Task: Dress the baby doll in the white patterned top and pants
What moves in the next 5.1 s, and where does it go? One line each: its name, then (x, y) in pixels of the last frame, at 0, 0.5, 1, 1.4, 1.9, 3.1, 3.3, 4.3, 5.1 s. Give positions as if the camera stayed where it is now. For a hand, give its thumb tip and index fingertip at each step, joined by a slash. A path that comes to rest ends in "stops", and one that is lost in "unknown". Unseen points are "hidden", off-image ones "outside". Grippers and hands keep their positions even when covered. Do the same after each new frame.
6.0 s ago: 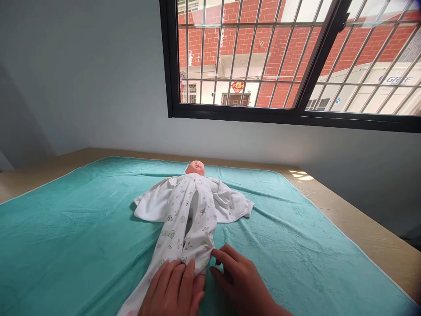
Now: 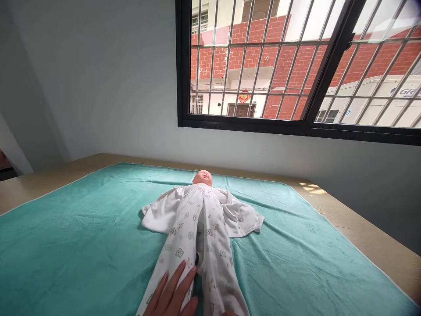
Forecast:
white patterned baby top: (203, 206) (203, 206) (203, 206) (203, 206) (203, 206) (196, 202) (192, 201) (200, 205) (205, 210)

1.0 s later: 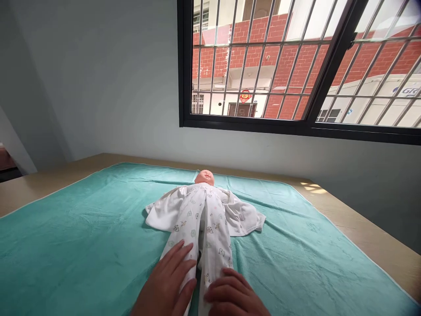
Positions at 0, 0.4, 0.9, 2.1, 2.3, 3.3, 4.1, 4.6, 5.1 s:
white patterned baby top: (205, 206) (205, 206) (205, 206) (198, 202) (195, 201) (202, 205) (208, 209) stops
left hand: (192, 278)/(197, 264) (198, 256)/(202, 259) (183, 216)/(192, 215) (169, 203)/(169, 209) (170, 201)/(170, 208) (184, 198)/(185, 194) (179, 198)/(180, 197) (151, 191)/(153, 192) unknown
right hand: outside/(214, 307) outside/(207, 287) (213, 258)/(203, 241) (240, 193)/(247, 198) (222, 176)/(230, 180) (206, 211)/(199, 205) (215, 243)/(208, 242) (286, 218)/(288, 212) (269, 192)/(269, 191)

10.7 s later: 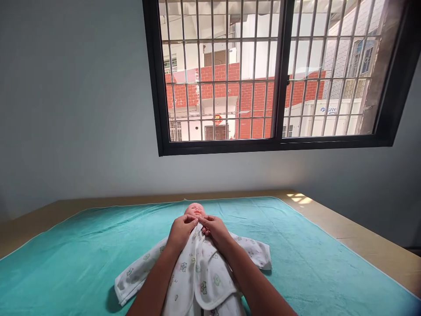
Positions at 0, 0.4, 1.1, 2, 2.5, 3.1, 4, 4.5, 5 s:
left hand: (200, 219)/(199, 222) (201, 220)/(198, 224) (198, 221)/(197, 223) (198, 222)/(192, 217) (197, 224)/(192, 217) (188, 225)/(188, 224) (194, 241)/(197, 240) (193, 235)/(192, 240) (196, 234)/(195, 238)
right hand: (198, 217)/(199, 222) (199, 220)/(198, 222) (199, 225)/(199, 222) (196, 227)/(196, 223) (196, 224)/(197, 222) (193, 225)/(200, 230) (196, 228)/(201, 236) stops

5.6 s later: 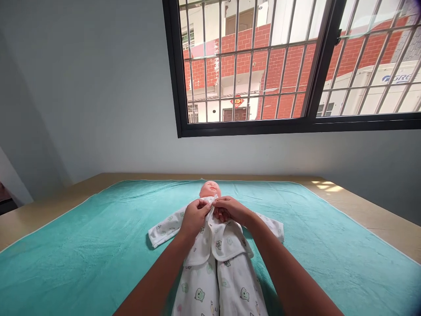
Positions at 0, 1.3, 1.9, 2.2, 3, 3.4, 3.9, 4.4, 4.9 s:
left hand: (212, 204)/(212, 208) (211, 207)/(207, 204) (208, 200)/(211, 201) (212, 201)/(216, 204) (214, 196)/(217, 198) (214, 197)/(215, 197) (212, 199)/(213, 195) (213, 203)/(212, 209) (211, 199)/(215, 200)
right hand: (213, 205)/(217, 214) (212, 209)/(215, 209) (217, 197)/(216, 198) (212, 198)/(218, 204) (216, 195)/(217, 197) (216, 200)/(214, 197) (216, 200)/(214, 197) (222, 202)/(216, 202) (221, 202)/(214, 205)

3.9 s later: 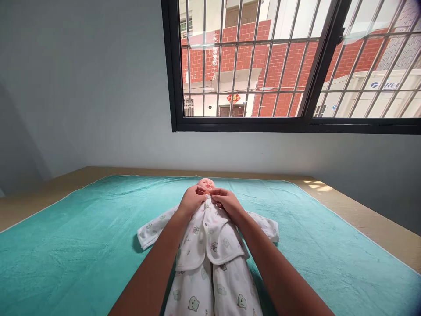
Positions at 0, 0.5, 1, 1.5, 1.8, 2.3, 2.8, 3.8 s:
left hand: (208, 197)/(208, 193) (208, 202)/(208, 209) (206, 198)/(211, 198) (202, 197)/(209, 200) stops
right hand: (212, 198)/(209, 195) (217, 200)/(212, 200) (217, 200)/(209, 203) (218, 202)/(208, 204) (217, 201)/(207, 206) (218, 201)/(208, 206) (217, 201)/(207, 206) (218, 201)/(207, 201)

